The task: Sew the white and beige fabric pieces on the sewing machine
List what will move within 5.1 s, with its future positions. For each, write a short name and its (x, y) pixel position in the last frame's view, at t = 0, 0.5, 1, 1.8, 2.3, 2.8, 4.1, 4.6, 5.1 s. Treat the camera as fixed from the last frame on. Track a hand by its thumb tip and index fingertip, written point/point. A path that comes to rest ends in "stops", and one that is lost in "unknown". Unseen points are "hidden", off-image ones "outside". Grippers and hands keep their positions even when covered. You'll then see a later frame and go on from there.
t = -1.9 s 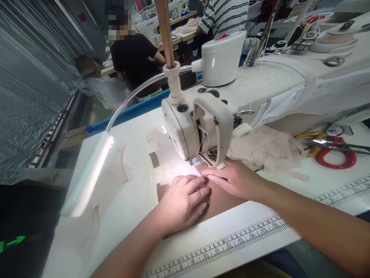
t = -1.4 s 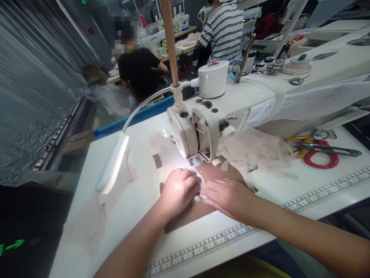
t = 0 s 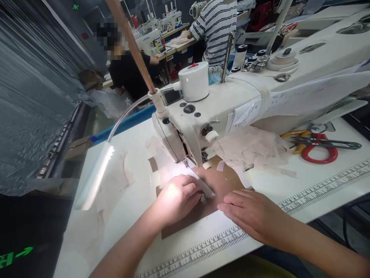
left hand: (201, 193)/(205, 191) (202, 185)/(202, 191) (202, 185)/(201, 192) (209, 200)/(212, 192) (206, 200)/(208, 195) (206, 199)/(208, 193) (208, 202)/(211, 194) (204, 205)/(208, 196) (197, 195)/(203, 189)
right hand: (230, 209)/(224, 213) (226, 203)/(219, 206) (225, 204)/(212, 198) (226, 203)/(213, 200) (226, 204)/(214, 201) (226, 202)/(214, 202) (226, 203)/(215, 201) (223, 201)/(209, 199) (218, 202)/(207, 205)

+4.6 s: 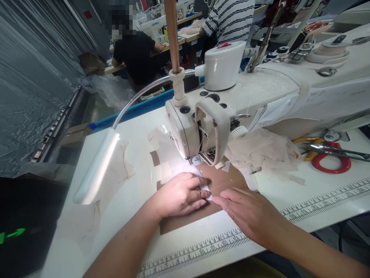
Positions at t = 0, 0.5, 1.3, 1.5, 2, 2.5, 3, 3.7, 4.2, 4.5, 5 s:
sheer white-beige fabric piece: (187, 168) (186, 165) (183, 168) (183, 166) (183, 165) (183, 163) (181, 162) (180, 161) stops
left hand: (208, 204)/(212, 196) (202, 194)/(209, 189) (195, 188)/(196, 188) (192, 185)/(196, 189) (192, 187)/(199, 181) (195, 185)/(198, 176) (192, 187)/(197, 173) (195, 186)/(196, 171) (190, 178)/(194, 178) (189, 179)/(190, 182) (190, 177)/(194, 176)
right hand: (229, 203)/(213, 199) (223, 203)/(210, 204) (219, 204)/(210, 209) (220, 205)/(211, 210) (219, 204)/(207, 208) (218, 202)/(207, 206) (213, 196)/(207, 201) (212, 194)/(205, 197) (210, 189)/(206, 196) stops

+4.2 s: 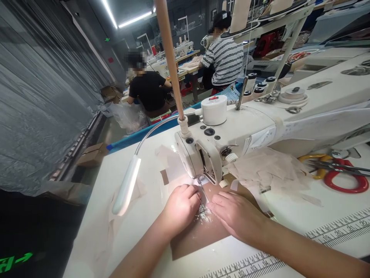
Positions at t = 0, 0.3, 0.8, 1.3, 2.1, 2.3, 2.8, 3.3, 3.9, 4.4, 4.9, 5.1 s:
sheer white-beige fabric piece: (187, 179) (187, 180) (186, 178) (186, 177) (183, 176) (183, 176) (182, 173) (180, 172) (179, 169) stops
left hand: (199, 198)/(203, 197) (198, 198)/(200, 202) (199, 196)/(202, 195) (199, 198)/(202, 193) (199, 201)/(202, 191) (201, 201)/(204, 191) (201, 202)/(203, 188) (199, 201)/(201, 194) stops
right hand: (220, 209)/(217, 216) (218, 208)/(216, 215) (217, 207)/(215, 215) (218, 207)/(215, 215) (215, 201)/(210, 207) (215, 202)/(211, 208) (212, 200)/(211, 205) (213, 196)/(212, 204) (213, 190)/(201, 190) (207, 186)/(202, 187) (210, 190)/(201, 189) (212, 191)/(201, 189)

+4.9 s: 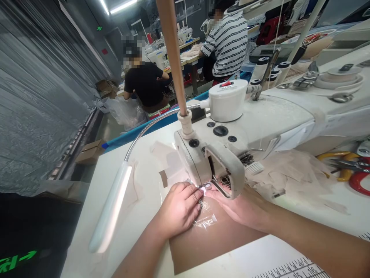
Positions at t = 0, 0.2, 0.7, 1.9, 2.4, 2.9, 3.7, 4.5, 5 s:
sheer white-beige fabric piece: (177, 171) (178, 170) (176, 169) (166, 165) (164, 231) (187, 258) (198, 257) (198, 259) (189, 241)
left hand: (200, 205)/(204, 199) (201, 205)/(205, 199) (200, 200)/(201, 201) (173, 185)/(175, 175) outside/(177, 244) outside/(181, 255) (192, 240)/(193, 243) (192, 245)/(193, 237) (167, 249)/(169, 273)
right hand: (216, 194)/(205, 193) (218, 196)/(205, 193) (216, 190)/(203, 189) (218, 193)/(207, 196) (218, 204)/(206, 204) (210, 219)/(215, 227) (216, 227)/(225, 237) (217, 224)/(223, 233) (222, 220)/(227, 231)

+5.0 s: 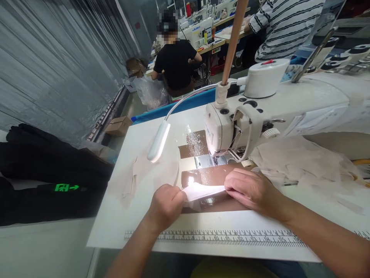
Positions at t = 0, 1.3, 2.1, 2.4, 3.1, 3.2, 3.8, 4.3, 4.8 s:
sheer white-beige fabric piece: (198, 192) (208, 215) (254, 227) (250, 224) (244, 213) (243, 212) (243, 213) (245, 210) (244, 210)
left hand: (180, 193)/(179, 206) (190, 223)/(190, 220) (236, 235)/(236, 233) (214, 177)/(217, 171) (214, 175)/(215, 168) (215, 174)/(215, 170) (214, 173)/(217, 170) (217, 178)/(220, 179) (217, 174)/(217, 180)
right hand: (229, 186)/(231, 193) (222, 186)/(216, 187) (228, 189)/(229, 195) (228, 186)/(227, 191) (229, 177)/(222, 178) (229, 176)/(221, 177) (231, 178)/(230, 186) (234, 170)/(232, 179) (231, 170)/(229, 177)

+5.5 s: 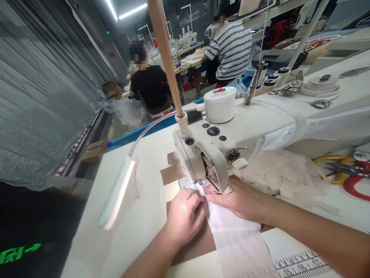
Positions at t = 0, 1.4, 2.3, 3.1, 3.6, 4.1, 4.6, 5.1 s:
sheer white-beige fabric piece: (237, 238) (233, 235) (231, 234) (232, 236) (230, 234) (230, 234) (217, 228) (215, 227)
left hand: (201, 202)/(206, 204) (202, 202)/(207, 194) (198, 204)/(207, 195) (203, 208)/(208, 196) (202, 206)/(205, 195) (220, 249)/(223, 232) (200, 226)/(208, 223) (202, 208)/(208, 198)
right hand: (216, 194)/(214, 202) (216, 191)/(210, 197) (212, 193)/(206, 195) (218, 193)/(209, 196) (218, 193)/(207, 193) (215, 192)/(212, 197) (214, 203)/(214, 202) (217, 197)/(210, 199)

